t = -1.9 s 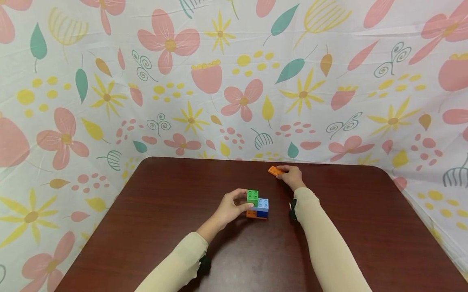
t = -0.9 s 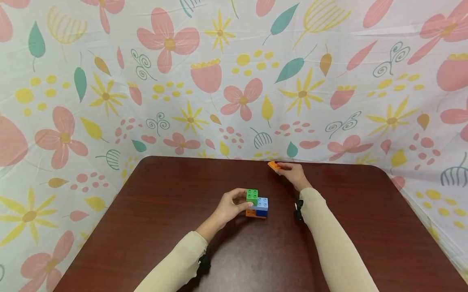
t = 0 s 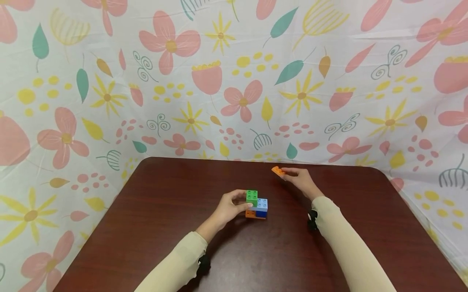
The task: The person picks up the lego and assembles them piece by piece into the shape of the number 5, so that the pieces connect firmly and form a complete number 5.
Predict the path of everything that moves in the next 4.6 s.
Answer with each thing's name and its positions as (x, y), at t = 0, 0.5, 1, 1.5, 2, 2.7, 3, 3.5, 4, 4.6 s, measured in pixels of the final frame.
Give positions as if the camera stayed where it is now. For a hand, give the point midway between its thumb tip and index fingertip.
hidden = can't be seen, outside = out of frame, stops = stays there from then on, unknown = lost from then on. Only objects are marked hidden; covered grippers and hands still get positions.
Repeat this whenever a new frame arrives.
flat orange lego brick: (278, 171) (278, 171) (274, 173) (266, 181) (260, 188) (258, 192) stops
right hand: (289, 172) (289, 172) (284, 174) (277, 181) (270, 188) (266, 193) (264, 193) (263, 194) (263, 194) (262, 198)

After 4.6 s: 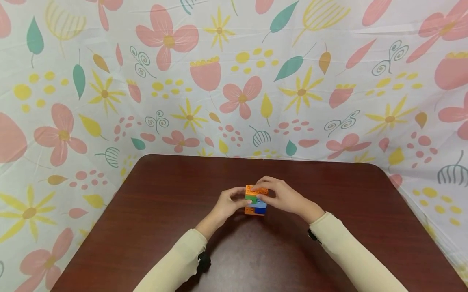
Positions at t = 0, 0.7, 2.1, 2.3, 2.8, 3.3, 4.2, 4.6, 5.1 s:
flat orange lego brick: (256, 191) (256, 191) (257, 191) (257, 191) (257, 191) (256, 187) (259, 172) (259, 174) (258, 176)
green, blue and orange lego stack: (255, 205) (256, 205) (256, 206) (256, 206) (256, 206) (256, 204) (260, 192) stops
left hand: (258, 195) (258, 195) (253, 188) (256, 191) (256, 193) (255, 189) (258, 177) (257, 180) (256, 182)
right hand: (262, 195) (261, 195) (276, 191) (273, 199) (272, 206) (273, 204) (278, 195) (276, 198) (274, 199)

